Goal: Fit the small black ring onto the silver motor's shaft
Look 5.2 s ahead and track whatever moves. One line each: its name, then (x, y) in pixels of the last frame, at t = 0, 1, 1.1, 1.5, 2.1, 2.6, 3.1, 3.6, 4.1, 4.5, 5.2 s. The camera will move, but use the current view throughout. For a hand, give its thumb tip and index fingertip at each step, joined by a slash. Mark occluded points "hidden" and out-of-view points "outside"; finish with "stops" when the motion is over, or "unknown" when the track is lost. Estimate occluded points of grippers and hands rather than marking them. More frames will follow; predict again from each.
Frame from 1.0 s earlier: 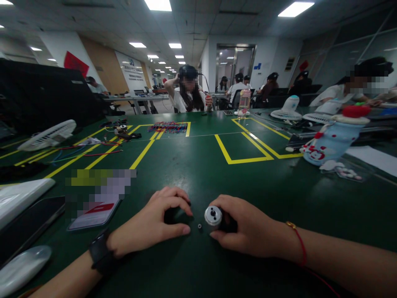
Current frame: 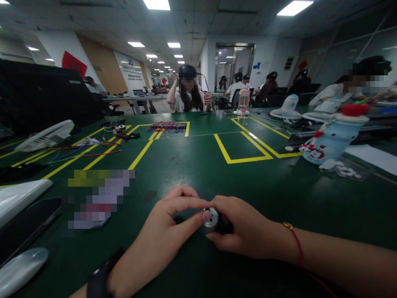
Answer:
small black ring: (208, 209) (212, 212) (213, 213) (212, 210) (202, 205) (201, 225) (199, 226) (199, 226) (203, 204) (211, 211) (211, 212)
left hand: (210, 212)/(217, 207) (174, 187)/(178, 190) (175, 186)/(179, 190) (196, 202)/(201, 201) (197, 205)/(204, 204) (201, 228)/(205, 227) (173, 186)/(174, 193) (190, 233)/(192, 218) (200, 207)/(206, 204) (207, 213)/(218, 206) (184, 193)/(189, 193)
right hand: (212, 238)/(211, 223) (217, 237)/(209, 218) (218, 237)/(209, 219) (216, 233)/(209, 218) (216, 236)/(208, 220) (218, 237)/(210, 219) (219, 236)/(210, 218) (220, 235)/(210, 220) (216, 237)/(208, 222) (213, 237)/(212, 224) (218, 238)/(208, 222)

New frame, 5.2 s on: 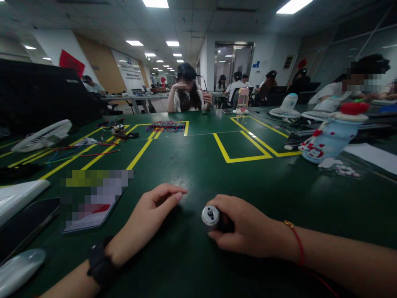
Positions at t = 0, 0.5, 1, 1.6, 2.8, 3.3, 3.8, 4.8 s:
small black ring: (210, 212) (213, 211) (211, 211) (208, 206) (199, 226) (199, 226) (203, 206) (213, 211)
left hand: (183, 193)/(187, 193) (177, 187)/(180, 188) (194, 209)/(195, 199) (204, 206)/(209, 206) (181, 196)/(187, 196) (191, 235)/(196, 215) (199, 208)/(208, 202) (174, 185)/(179, 189)

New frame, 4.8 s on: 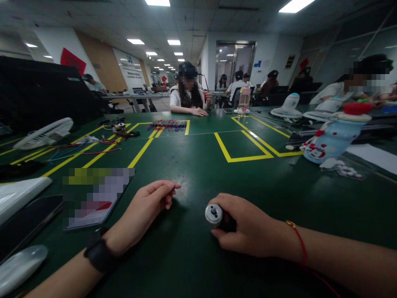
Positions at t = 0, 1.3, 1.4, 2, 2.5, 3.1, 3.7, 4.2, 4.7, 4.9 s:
small black ring: (214, 210) (205, 202) (201, 205) (200, 223) (200, 223) (200, 224) (210, 208) (210, 210) stops
left hand: (176, 184)/(181, 188) (200, 203)/(206, 205) (197, 204)/(203, 206) (197, 217)/(204, 220) (183, 198)/(189, 199) (200, 230)/(203, 224) (208, 211)/(218, 205) (194, 203)/(201, 202) (181, 191)/(186, 189) (179, 188)/(184, 186)

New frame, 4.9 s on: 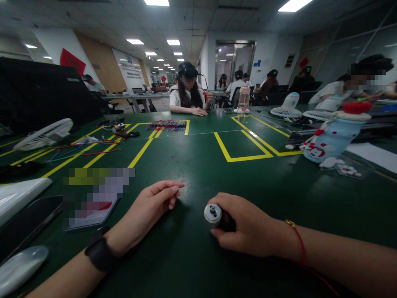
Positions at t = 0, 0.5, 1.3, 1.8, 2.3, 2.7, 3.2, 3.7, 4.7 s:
small black ring: (213, 210) (211, 209) (201, 223) (201, 224) (201, 224) (201, 224) (208, 208) (210, 211) (213, 210)
left hand: (179, 188)/(184, 185) (206, 213)/(210, 205) (200, 223)/(204, 227) (188, 200)/(194, 195) (184, 206)/(189, 207) (199, 231)/(202, 221) (204, 209)/(211, 210) (192, 207)/(199, 207) (193, 206)/(199, 200)

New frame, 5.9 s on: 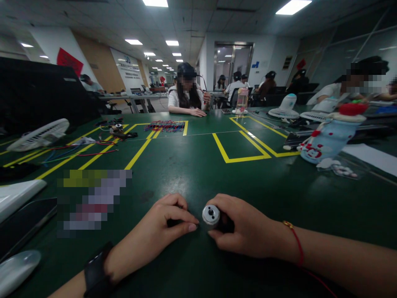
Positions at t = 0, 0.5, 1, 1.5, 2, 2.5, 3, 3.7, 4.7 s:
small black ring: (198, 225) (196, 226) (196, 226) (198, 204) (207, 212) (209, 212) (210, 212) (208, 210) (195, 226)
left hand: (197, 226)/(201, 229) (178, 195)/(182, 197) (185, 219)/(189, 210) (194, 207)/(200, 206) (202, 214)/(213, 211) (180, 193)/(183, 199) (181, 194)/(185, 199) (205, 209)/(213, 211) (185, 201)/(189, 207)

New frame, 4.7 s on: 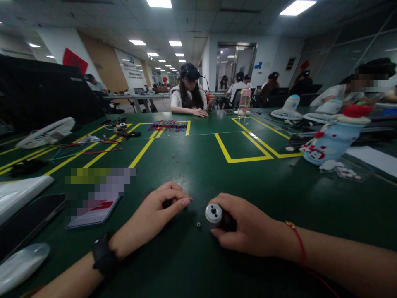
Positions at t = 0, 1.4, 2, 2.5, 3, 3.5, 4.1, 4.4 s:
small black ring: (198, 224) (204, 210) (211, 210) (212, 210) (213, 211) (213, 210) (203, 204) (200, 221)
left hand: (189, 199)/(192, 205) (199, 210)/(205, 212) (205, 211)/(213, 212) (187, 198)/(192, 201) (188, 200)/(193, 203) (205, 210)/(214, 206) (198, 205)/(204, 206) (199, 218)/(202, 226)

